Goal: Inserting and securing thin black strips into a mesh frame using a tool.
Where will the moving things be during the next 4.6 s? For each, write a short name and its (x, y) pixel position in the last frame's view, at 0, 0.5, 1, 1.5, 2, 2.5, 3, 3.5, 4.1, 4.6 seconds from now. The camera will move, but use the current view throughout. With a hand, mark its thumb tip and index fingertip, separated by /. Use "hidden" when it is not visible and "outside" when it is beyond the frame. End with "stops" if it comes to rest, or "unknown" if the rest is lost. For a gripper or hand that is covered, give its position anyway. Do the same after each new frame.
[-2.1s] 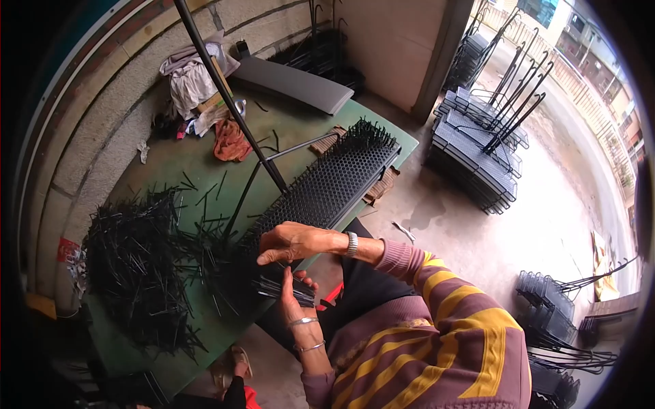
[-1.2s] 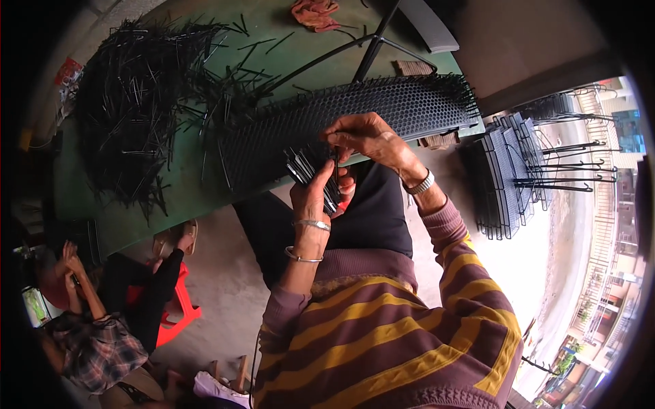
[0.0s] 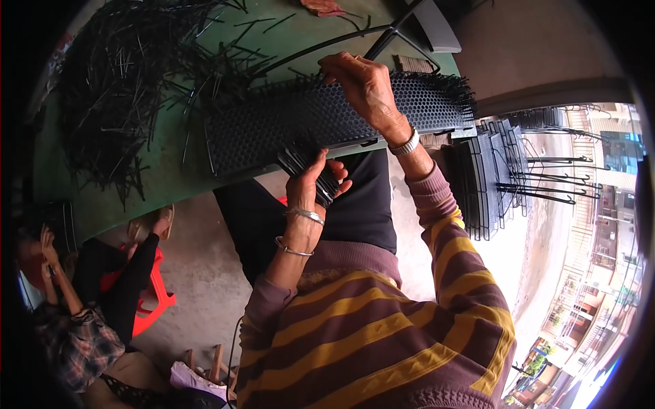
thin black strip: hidden hidden hidden hidden hidden hidden (336, 136) (336, 75) (334, 73) hidden
left hand: (322, 150)/(329, 154) (322, 147)/(332, 156) (319, 142)/(335, 159) (322, 144)/(334, 158) (323, 144)/(330, 153) (332, 147)/(333, 147) stops
right hand: (338, 69)/(327, 60) (327, 72)/(317, 65) (320, 79)/(316, 67) (319, 77)/(315, 67) (327, 102)/(325, 90) (334, 126)/(330, 125) (346, 116)/(339, 112) (352, 62)/(349, 61) (348, 63)/(342, 60) (336, 74)/(334, 69)

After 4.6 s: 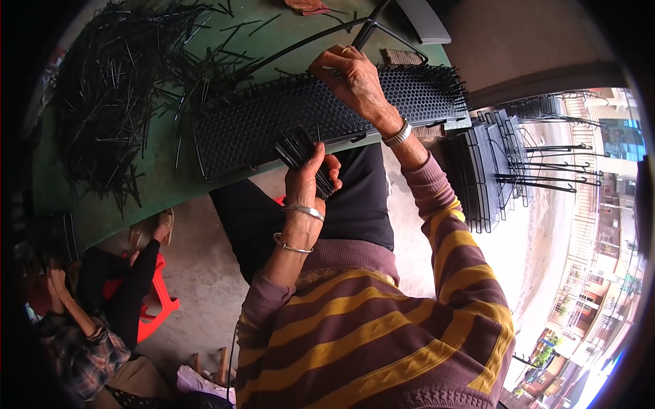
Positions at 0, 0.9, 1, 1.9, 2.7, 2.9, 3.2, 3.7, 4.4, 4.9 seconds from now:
bundle of thin black strips: (304, 161) (306, 158) (304, 158) (313, 154) (306, 153) (308, 152) (311, 151) (312, 150) (310, 151) (317, 153)
thin black strip: hidden hidden hidden hidden hidden hidden (331, 127) (345, 70) hidden hidden
left hand: (322, 143)/(325, 154) (325, 141)/(327, 146) (324, 140)/(326, 147) (331, 135)/(335, 135) (327, 135)/(331, 143) (328, 135)/(334, 145) (332, 134)/(336, 139) (331, 133)/(338, 142) (330, 132)/(334, 144) (336, 135)/(337, 139)
right hand: (320, 71)/(318, 66) (327, 74)/(316, 63) (327, 77)/(320, 62) (357, 59)/(358, 59) (336, 70)/(336, 66) (328, 70)/(332, 64) (336, 114)/(333, 110) (359, 58)/(356, 56) (342, 74)/(339, 68) (344, 112)/(338, 113)

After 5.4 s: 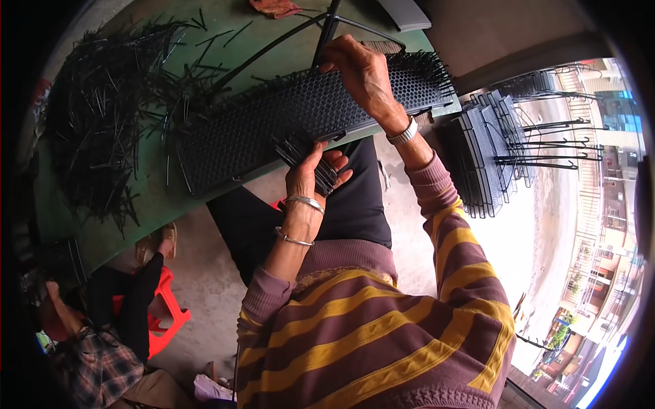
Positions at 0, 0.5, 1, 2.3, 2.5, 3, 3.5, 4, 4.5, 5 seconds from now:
bundle of thin black strips: (307, 164) (306, 161) (299, 158) (304, 152) (304, 151) (311, 159) (312, 159) (308, 154) (309, 152) (314, 150)
thin black strip: hidden hidden hidden hidden (330, 145) (332, 65) (327, 67) hidden hidden hidden
left hand: (318, 141)/(326, 142) (318, 144)/(325, 145) (314, 137)/(321, 143) (323, 137)/(329, 138) (323, 138)/(328, 137) (322, 137)/(331, 139) (324, 140)/(331, 140) (323, 136)/(331, 139) (328, 135)/(333, 139) (334, 137)/(339, 138)
right hand: (332, 54)/(326, 51) (321, 62)/(315, 60) (324, 70)/(312, 60) (321, 119)/(315, 114) (327, 117)/(328, 118) (346, 56)/(344, 54) (336, 61)/(335, 60) (325, 66)/(322, 60) (326, 114)/(324, 116) (333, 112)/(333, 114)

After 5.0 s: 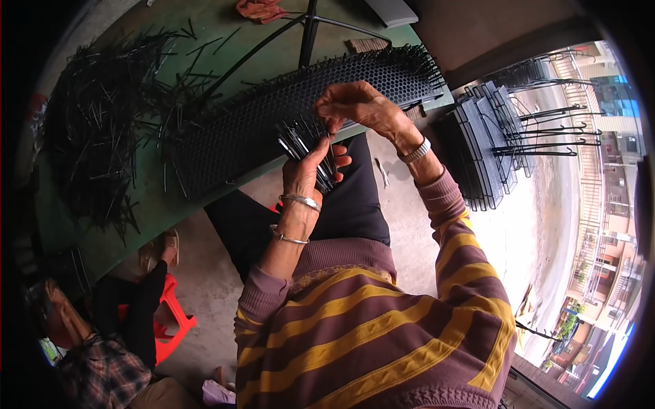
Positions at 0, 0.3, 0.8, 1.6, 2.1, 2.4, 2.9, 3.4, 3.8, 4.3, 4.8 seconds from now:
thin black strip: (319, 125) (335, 106) (328, 60) hidden hidden hidden hidden hidden hidden hidden hidden
thin black strip: hidden hidden hidden hidden hidden (334, 126) (342, 59) (337, 55) (337, 55) hidden hidden
right hand: (321, 111)/(322, 113) (347, 75)/(342, 77) (343, 47)/(338, 45) (330, 62)/(323, 56) (324, 115)/(321, 116) (341, 98)/(337, 100) (354, 46)/(350, 44) (348, 46)/(343, 45) (347, 48)/(344, 47) (336, 55)/(335, 53) (342, 71)/(340, 63)

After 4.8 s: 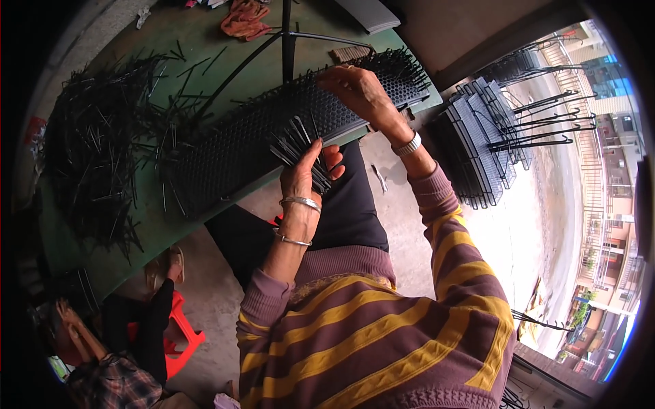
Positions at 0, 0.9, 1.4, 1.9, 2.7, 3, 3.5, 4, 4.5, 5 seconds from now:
bundle of thin black strips: (301, 156) (312, 159) (317, 163) (316, 163) (314, 163) (317, 165) (316, 165) (316, 164) (312, 157) (313, 158)
thin black strip: hidden (345, 73) (330, 62) (327, 66) (327, 66) (331, 65) (326, 66) hidden hidden hidden
left hand: (317, 138)/(324, 142) (322, 138)/(328, 140) (328, 146)/(334, 148) (325, 148)/(332, 148) (323, 151)/(329, 149) (326, 151)/(333, 149) (327, 150)/(333, 150) (328, 147)/(335, 152) (325, 139)/(331, 149) (329, 137)/(333, 142)
right hand: (324, 83)/(323, 75) (356, 59)/(355, 57) (337, 55)/(336, 54) (334, 55)/(334, 56) (335, 60)/(333, 59) (337, 59)/(335, 55) (331, 60)/(332, 57) (330, 67)/(331, 63) (332, 70)/(327, 60) (329, 119)/(328, 120)

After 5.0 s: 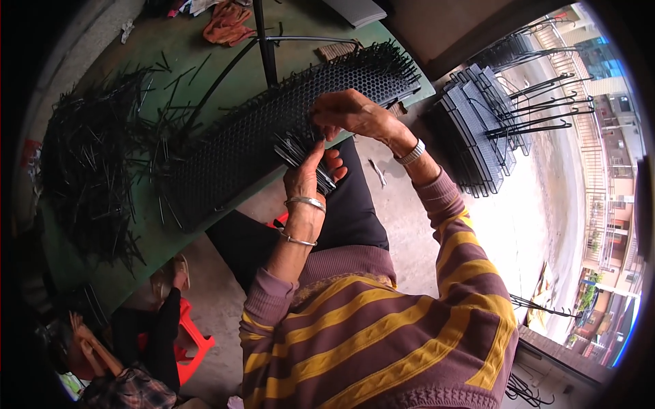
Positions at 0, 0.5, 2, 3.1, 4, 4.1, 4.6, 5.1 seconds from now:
bundle of thin black strips: (304, 161) (304, 160) (307, 155) (313, 162) (312, 159) (313, 159) (311, 157) (314, 149)
right hand: (316, 121)/(316, 121) (341, 73)/(341, 72) (318, 104)/(315, 96) (349, 47)/(343, 44) (354, 49)/(344, 44) (354, 49)/(344, 45) (345, 46)/(346, 46) (337, 51)/(333, 49)

